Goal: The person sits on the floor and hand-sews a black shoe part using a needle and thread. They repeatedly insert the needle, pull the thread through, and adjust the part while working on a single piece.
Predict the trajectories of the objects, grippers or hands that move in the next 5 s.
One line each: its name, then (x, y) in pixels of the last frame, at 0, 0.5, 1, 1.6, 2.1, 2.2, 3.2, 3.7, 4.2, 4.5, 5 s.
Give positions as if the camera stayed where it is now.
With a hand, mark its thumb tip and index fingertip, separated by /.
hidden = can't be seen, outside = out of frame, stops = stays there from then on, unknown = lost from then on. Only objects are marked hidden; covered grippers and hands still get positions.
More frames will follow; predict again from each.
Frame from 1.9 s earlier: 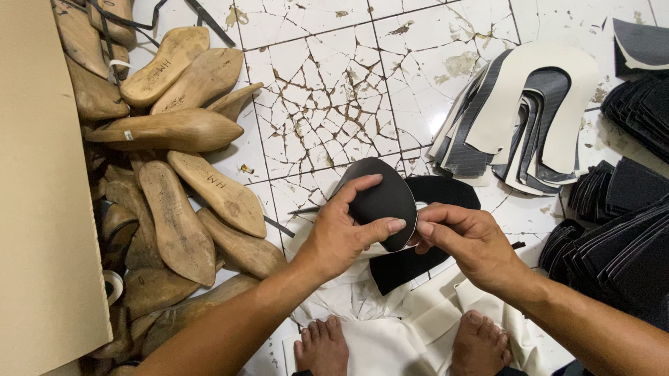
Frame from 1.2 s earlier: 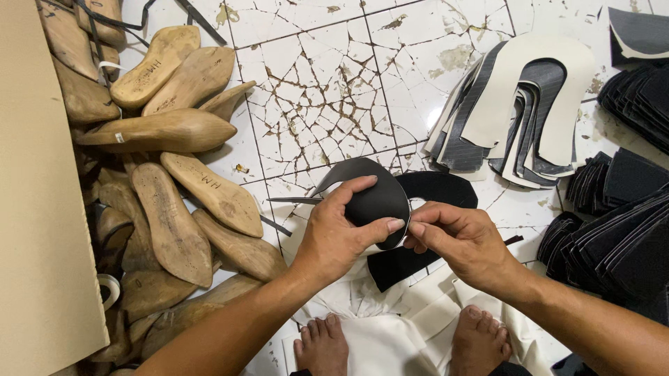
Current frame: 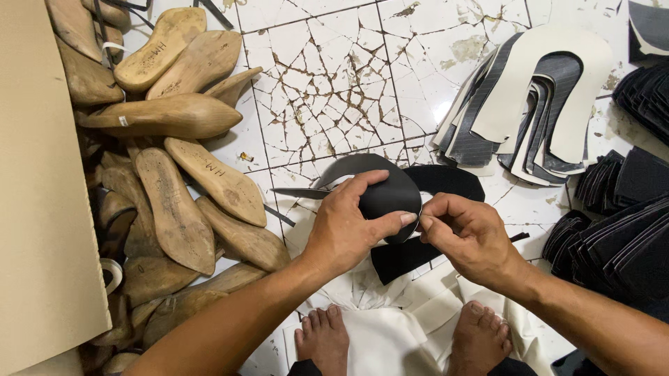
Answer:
black shoe upper piece: (387, 194) (384, 184) (390, 211) (392, 238) (384, 224) (385, 223) (385, 221) (385, 220) stops
left hand: (411, 221)/(382, 173) (403, 215)/(390, 197) (358, 175)/(361, 155) (404, 228)/(399, 219) (408, 239)/(403, 223) (407, 239)/(402, 224) (413, 240)/(404, 217) (412, 239)/(402, 215) (413, 237)/(399, 213) stops
right hand: (426, 224)/(422, 230) (423, 228)/(423, 233) (412, 318)/(415, 313) (427, 242)/(421, 240) (428, 248)/(416, 250) (429, 249)/(416, 251) (430, 247)/(418, 253) (430, 245)/(419, 251) (432, 243)/(420, 249) (432, 242)/(420, 250) (433, 236)/(423, 247)

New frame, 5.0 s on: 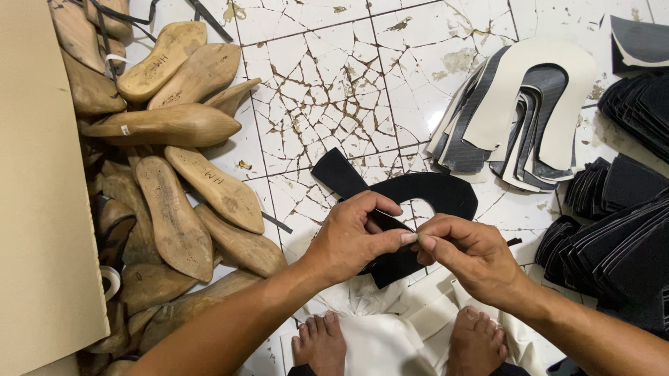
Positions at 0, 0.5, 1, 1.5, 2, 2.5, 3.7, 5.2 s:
black shoe upper piece: (383, 221) (383, 220) (386, 222) (384, 223) (384, 223) (385, 223) (386, 222) (400, 213)
left hand: (409, 238)/(395, 218) (410, 236)/(397, 218) (417, 239)/(404, 222) (410, 238)/(404, 221) (409, 238)/(402, 223) (412, 239)/(405, 224) (412, 237)/(402, 225) (419, 241)/(420, 236)
right hand: (427, 241)/(417, 252) (430, 238)/(416, 247) (435, 240)/(424, 249) (433, 239)/(423, 251) (431, 242)/(421, 253) (432, 244)/(423, 252) (431, 242)/(422, 248) (434, 239)/(428, 243)

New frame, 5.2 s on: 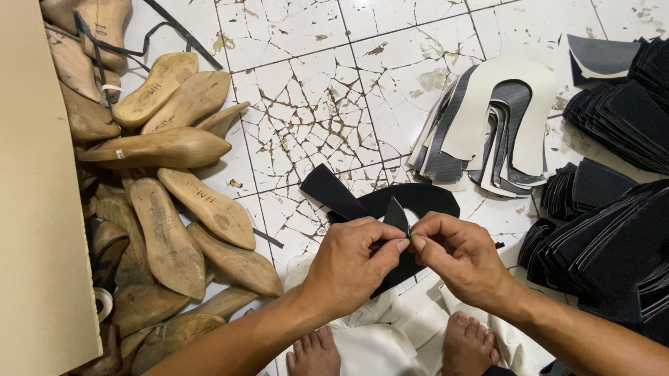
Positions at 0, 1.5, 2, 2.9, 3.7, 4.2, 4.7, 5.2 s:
black shoe upper piece: (385, 221) (369, 225) (369, 223) (374, 220) (373, 219) (371, 220) (372, 219) (384, 262)
left hand: (403, 246)/(404, 242) (397, 259)/(389, 259) (389, 257)/(383, 258) (393, 246)/(390, 249) (394, 250)/(387, 250) (396, 252)/(388, 253) (392, 250)/(387, 252) (397, 250)/(394, 232)
right hand: (419, 245)/(413, 249) (410, 261)/(410, 261) (405, 259)/(405, 261) (410, 252)/(405, 253) (407, 253)/(403, 250) (411, 255)/(408, 251) (405, 258)/(407, 251) (424, 244)/(421, 248)

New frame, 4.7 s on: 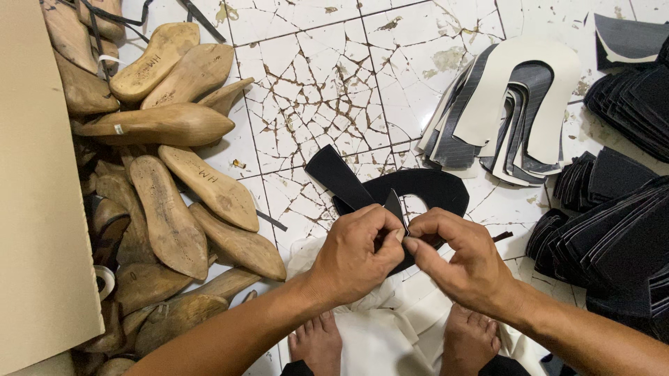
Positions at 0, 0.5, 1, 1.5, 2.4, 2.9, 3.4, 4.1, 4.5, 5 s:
black shoe upper piece: (380, 205) (391, 248) (373, 222) (374, 228) (376, 228) (376, 210) (379, 272) (403, 225) (400, 251) (401, 251)
left hand: (400, 237)/(395, 238) (405, 236)/(402, 218) (375, 203)/(365, 203) (411, 233)/(408, 227) (361, 251)/(349, 249) (355, 250)/(345, 239) (371, 249)/(355, 244) (408, 237)/(414, 210) (401, 239)/(400, 233) (401, 242)/(402, 238)
right hand: (413, 245)/(414, 238) (433, 232)/(428, 236) (525, 202)/(507, 175) (457, 217)/(454, 192) (392, 282)/(389, 228) (384, 261)/(381, 223) (395, 258)/(389, 221) (410, 245)/(407, 233) (421, 241)/(406, 244) (421, 244)/(407, 248)

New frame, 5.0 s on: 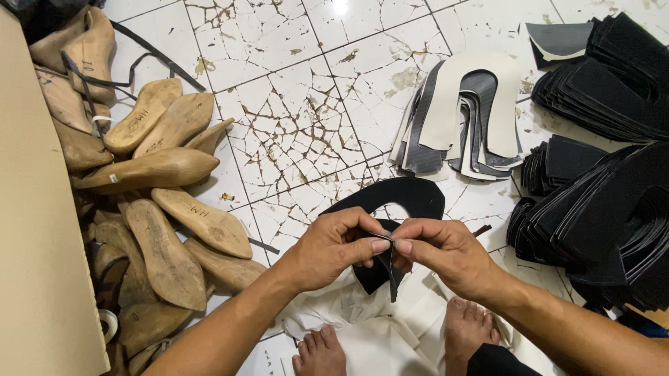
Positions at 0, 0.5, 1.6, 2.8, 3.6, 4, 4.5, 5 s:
black shoe upper piece: (385, 254) (386, 255) (379, 240) (370, 235) (368, 225) stops

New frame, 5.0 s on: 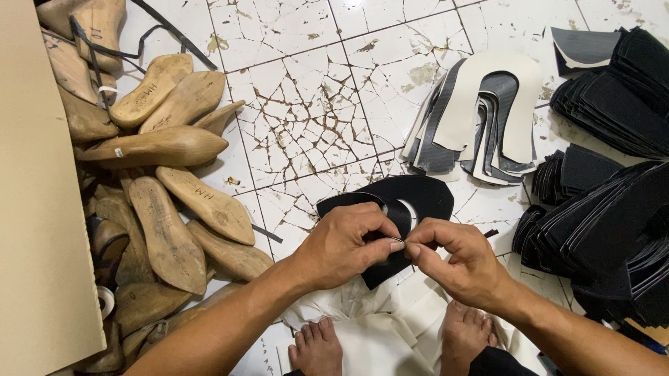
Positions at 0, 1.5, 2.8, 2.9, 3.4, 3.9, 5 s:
black shoe upper piece: (376, 217) (384, 205) (384, 203) (383, 203) (385, 205) (396, 207) (365, 198)
left hand: (398, 247)/(392, 244) (383, 233)/(385, 226) (394, 230)/(385, 232) (393, 231)/(385, 233) (393, 239)/(388, 238) (399, 234)/(392, 218) (340, 229)/(347, 171)
right hand: (413, 251)/(409, 256) (397, 230)/(396, 235) (405, 236)/(401, 233) (404, 237)/(401, 234) (406, 240)/(407, 238) (407, 241)/(407, 235) (392, 202)/(389, 188)

